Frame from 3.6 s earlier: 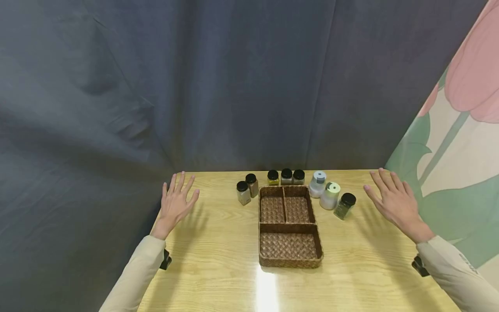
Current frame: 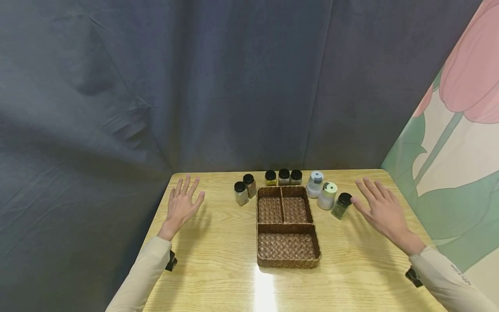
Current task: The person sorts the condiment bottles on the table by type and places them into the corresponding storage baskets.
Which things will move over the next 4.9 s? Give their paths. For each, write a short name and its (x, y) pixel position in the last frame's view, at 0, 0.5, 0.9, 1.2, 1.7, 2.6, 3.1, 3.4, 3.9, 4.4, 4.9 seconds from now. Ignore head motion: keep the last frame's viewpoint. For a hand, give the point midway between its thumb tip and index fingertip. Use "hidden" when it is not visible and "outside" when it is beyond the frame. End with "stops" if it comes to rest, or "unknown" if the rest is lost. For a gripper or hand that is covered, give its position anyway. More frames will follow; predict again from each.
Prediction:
left hand: (207, 186) (209, 187) (210, 187) (211, 187) (213, 188) (215, 188) (217, 188) (218, 189) (220, 188) (226, 187) (233, 187)
right hand: (361, 192) (357, 195) (352, 198) (348, 200) (342, 203) (333, 209) (330, 212) (326, 214) (321, 217) (317, 223) (316, 225)

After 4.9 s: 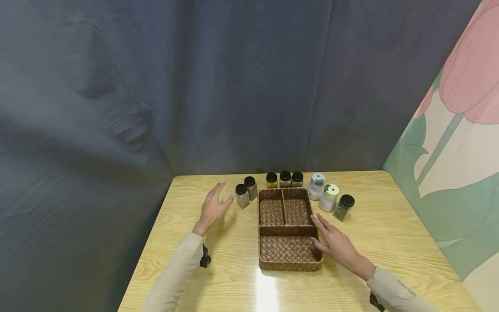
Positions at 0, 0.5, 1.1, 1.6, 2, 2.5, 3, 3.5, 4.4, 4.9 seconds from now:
left hand: (234, 189) (238, 189) (243, 189) (245, 188) (248, 189) (248, 188) (248, 188) (247, 188) (252, 184) (254, 183)

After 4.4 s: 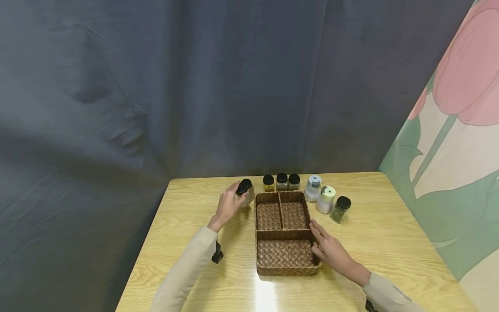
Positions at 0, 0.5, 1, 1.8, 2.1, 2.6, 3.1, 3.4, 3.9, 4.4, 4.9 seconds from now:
black-capped jar of pale spice: (244, 192) (245, 192) (246, 192) (252, 190) (256, 189) (262, 194) (264, 200) stops
left hand: (249, 186) (251, 186) (252, 185) (258, 182) (262, 182) (269, 186) (272, 192) stops

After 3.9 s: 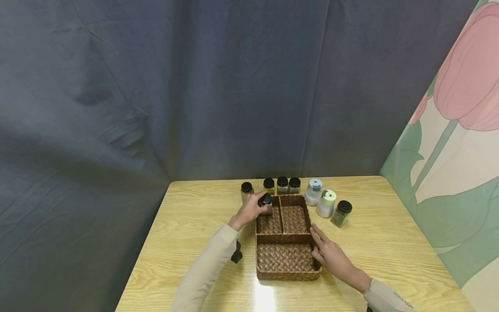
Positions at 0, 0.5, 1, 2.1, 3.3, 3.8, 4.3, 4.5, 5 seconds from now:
left hand: (274, 197) (275, 199) (274, 198) (274, 196) (274, 194) (271, 192) (264, 189) (262, 189) (256, 187)

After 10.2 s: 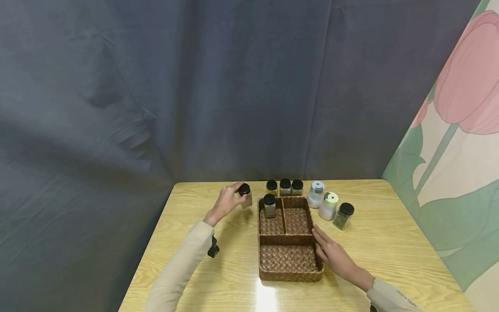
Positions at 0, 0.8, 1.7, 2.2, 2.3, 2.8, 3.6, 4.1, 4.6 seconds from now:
black-capped jar of brown spice: (246, 195) (247, 195) (256, 200) (262, 204) (262, 204) (266, 207) (270, 212) (270, 215) (271, 216)
left hand: (251, 188) (253, 189) (262, 193) (269, 195) (269, 196) (274, 199) (276, 205) (278, 207) (279, 209)

